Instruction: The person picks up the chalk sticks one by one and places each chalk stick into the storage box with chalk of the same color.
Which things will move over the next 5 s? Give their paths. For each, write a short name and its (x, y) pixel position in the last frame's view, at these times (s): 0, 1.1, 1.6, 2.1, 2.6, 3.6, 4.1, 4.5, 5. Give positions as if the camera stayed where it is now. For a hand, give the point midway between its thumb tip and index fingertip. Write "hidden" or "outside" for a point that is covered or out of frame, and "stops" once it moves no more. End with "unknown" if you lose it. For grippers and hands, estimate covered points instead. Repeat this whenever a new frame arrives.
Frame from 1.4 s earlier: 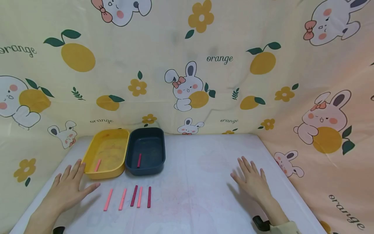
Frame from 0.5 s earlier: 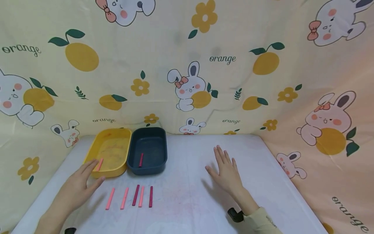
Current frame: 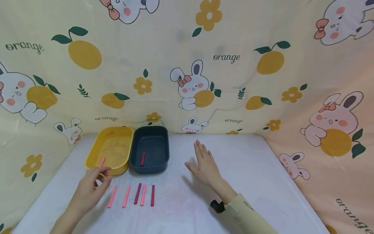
light pink chalk stick: (112, 197) (112, 197) (112, 197) (112, 197) (112, 195) (114, 167) (115, 155) (114, 151) (117, 151)
left hand: (115, 173) (124, 190) (123, 190) (121, 190) (121, 188) (121, 159) (120, 148) (120, 145) (123, 145)
right hand: (194, 152) (169, 151) unknown

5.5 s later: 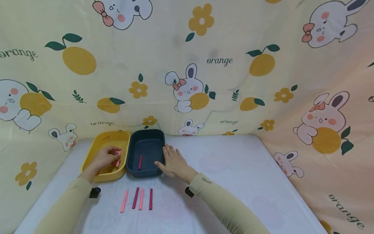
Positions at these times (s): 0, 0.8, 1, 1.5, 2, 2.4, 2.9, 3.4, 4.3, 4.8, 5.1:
left hand: (124, 154) (125, 158) (125, 158) (124, 158) (123, 156) (125, 155) (131, 158) (134, 168) (136, 188) (136, 193) (136, 193)

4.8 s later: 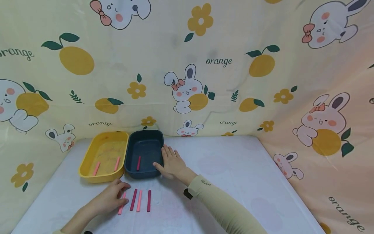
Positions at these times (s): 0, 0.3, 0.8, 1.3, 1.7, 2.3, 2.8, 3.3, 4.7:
light pink chalk stick: (122, 203) (122, 203) (121, 204) (121, 203) (123, 199) (126, 180) (124, 169) (116, 162) (112, 164)
left hand: (134, 195) (134, 195) (133, 197) (132, 197) (133, 191) (133, 172) (130, 161) (122, 155) (120, 158)

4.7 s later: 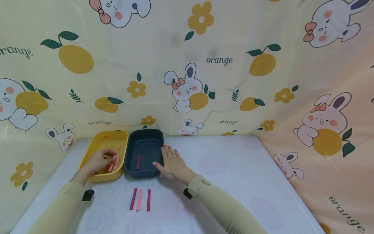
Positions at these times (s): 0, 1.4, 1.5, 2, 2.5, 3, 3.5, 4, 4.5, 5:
left hand: (120, 158) (120, 159) (120, 159) (119, 155) (124, 154) (134, 160) (140, 172) (141, 181) (142, 189) (142, 194)

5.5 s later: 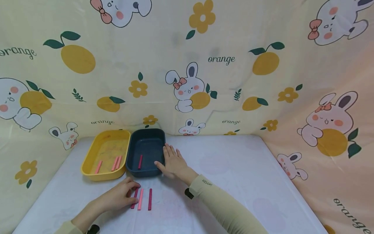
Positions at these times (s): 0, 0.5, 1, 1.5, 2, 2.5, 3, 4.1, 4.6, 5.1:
dark red chalk stick: (134, 198) (134, 198) (134, 198) (134, 198) (135, 191) (136, 178) (139, 166) (150, 152) (153, 154) (154, 157)
left hand: (144, 195) (143, 195) (143, 193) (142, 193) (142, 187) (142, 172) (144, 161) (154, 148) (156, 150) (158, 154)

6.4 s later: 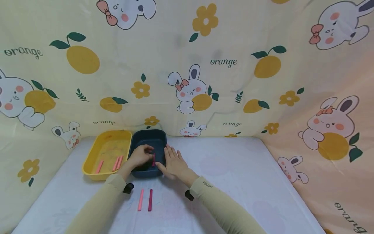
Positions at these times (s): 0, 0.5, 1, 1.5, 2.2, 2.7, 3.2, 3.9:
left hand: (157, 153) (151, 151) (145, 160) (143, 174) (149, 195) stops

